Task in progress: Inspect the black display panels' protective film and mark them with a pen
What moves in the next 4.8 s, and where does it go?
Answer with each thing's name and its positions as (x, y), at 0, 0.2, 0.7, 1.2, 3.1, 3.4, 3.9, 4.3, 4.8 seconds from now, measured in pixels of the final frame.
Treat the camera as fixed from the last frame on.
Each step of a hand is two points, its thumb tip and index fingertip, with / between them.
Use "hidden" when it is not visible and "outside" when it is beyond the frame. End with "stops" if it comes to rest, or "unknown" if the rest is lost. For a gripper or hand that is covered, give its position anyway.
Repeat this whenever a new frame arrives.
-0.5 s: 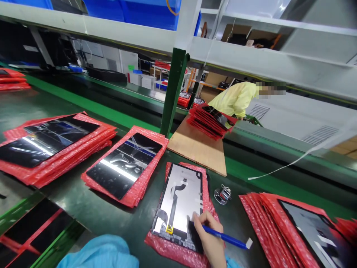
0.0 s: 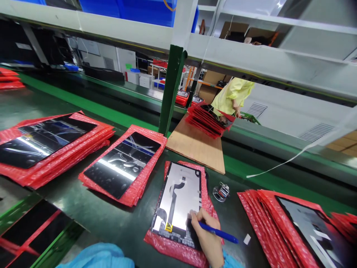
blue pen: (218, 232) (231, 237) (218, 237) (210, 234) (319, 212) (273, 199) (280, 206) (295, 217) (319, 232)
black display panel with protective film: (180, 204) (179, 205) (179, 205) (182, 204) (244, 164) (218, 135) (216, 131) (223, 136) (221, 153)
right hand: (191, 212)/(199, 227) (203, 210)/(205, 223) (207, 214)/(201, 207) (200, 214)/(196, 204) (300, 182)/(263, 162) (250, 177)/(271, 155) (250, 179)/(268, 159) (255, 188)/(267, 160) (268, 198)/(253, 170)

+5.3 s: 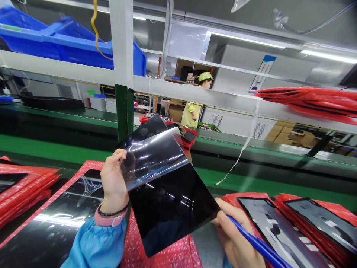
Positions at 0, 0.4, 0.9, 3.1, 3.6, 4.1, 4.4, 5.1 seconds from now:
blue pen: (258, 244) (260, 242) (254, 245) (264, 197) (250, 192) (241, 189) (239, 190) (230, 193)
black display panel with protective film: (165, 184) (168, 193) (168, 195) (207, 207) (206, 208) (197, 203) (195, 203) (183, 214)
left hand: (121, 154)/(122, 159) (128, 153)/(126, 160) (135, 153)/(133, 159) (177, 214)/(148, 176) (183, 218)/(181, 193) (176, 229)/(169, 187) (170, 215)/(172, 175) (158, 175)/(163, 168)
right hand: (218, 210)/(207, 203) (214, 206)/(206, 226) (210, 213)/(199, 215) (234, 200)/(254, 204) (233, 197)/(245, 195) (222, 189)/(234, 184) (223, 188)/(234, 185) (208, 187)/(217, 183)

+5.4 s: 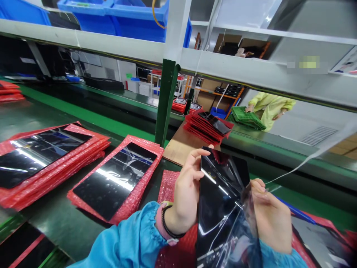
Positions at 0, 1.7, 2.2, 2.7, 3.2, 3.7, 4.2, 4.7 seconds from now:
blue pen: (296, 211) outside (326, 241) (276, 220) (245, 206) (232, 221) (227, 224) (211, 252)
black display panel with protective film: (226, 212) (322, 266) hidden hidden (201, 242) (188, 237) (180, 234) (181, 236)
red bubble wrap sleeve: (172, 197) (172, 197) (172, 197) (172, 197) (172, 197) (172, 197) (172, 197) (191, 261)
left hand: (206, 172)/(209, 154) (264, 263)/(292, 207) outside/(297, 208) (254, 243)/(261, 196) (188, 213)/(185, 194) unknown
right hand: (258, 194)/(267, 191) (321, 212)/(342, 214) unknown

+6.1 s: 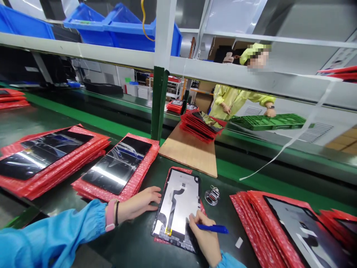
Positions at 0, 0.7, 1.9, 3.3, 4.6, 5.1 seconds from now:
blue pen: (211, 228) (219, 237) (287, 225) (290, 225) (236, 200) (222, 194)
black display panel with protective film: (177, 209) (179, 210) (215, 165) (242, 165) (192, 137) (188, 137)
left hand: (161, 201)/(163, 190) (180, 197)/(178, 192) (200, 158)/(197, 142) (200, 155)/(200, 161) (170, 151)/(172, 153) (172, 165)/(174, 170)
right hand: (189, 216)/(199, 229) (197, 216)/(198, 231) (242, 176)/(239, 178) (269, 197)/(260, 170) (215, 184)/(253, 168) (205, 181)/(247, 164)

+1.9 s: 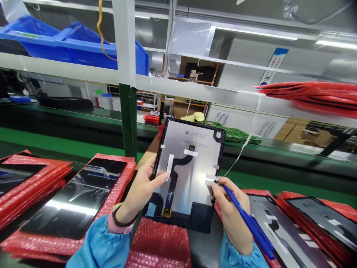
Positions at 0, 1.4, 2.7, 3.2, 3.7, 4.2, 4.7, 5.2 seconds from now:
blue pen: (247, 220) (249, 219) (208, 207) (196, 204) (211, 213) (232, 222) (227, 223) (251, 236)
black display panel with protective film: (187, 175) (209, 171) (162, 152) (158, 152) (168, 160) (168, 174) (165, 174) (165, 178)
left hand: (171, 172)/(169, 155) (172, 168)/(173, 174) (136, 171)/(141, 173) (139, 187)/(144, 191) (125, 154)/(127, 151) (127, 152)/(129, 153) (125, 153)/(127, 155) (128, 153)/(129, 158)
right hand: (210, 181)/(210, 183) (231, 197)/(224, 172) (187, 195)/(219, 171) (179, 194)/(214, 169) (188, 198)/(197, 172) (206, 200)/(203, 193) (198, 207)/(201, 211) (208, 194)/(209, 221)

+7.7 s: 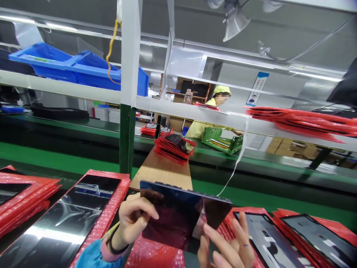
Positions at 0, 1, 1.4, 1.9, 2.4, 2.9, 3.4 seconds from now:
blue pen: hidden hidden hidden outside (277, 247) (248, 226) (243, 222)
black display panel with protective film: (181, 216) (189, 226) (190, 228) (193, 230) (209, 232) (208, 228) (203, 229)
left hand: (150, 210)/(157, 220) (157, 223)/(166, 234) (159, 225)/(166, 236) (156, 222)/(167, 234) (174, 247)/(153, 199) outside/(172, 198) (186, 259)/(183, 205)
right hand: (207, 234)/(200, 253) (222, 244)/(218, 263) (219, 242)/(214, 267) (231, 237)/(227, 254) (236, 226)/(266, 239) (226, 206)/(240, 206) (223, 205)/(235, 201)

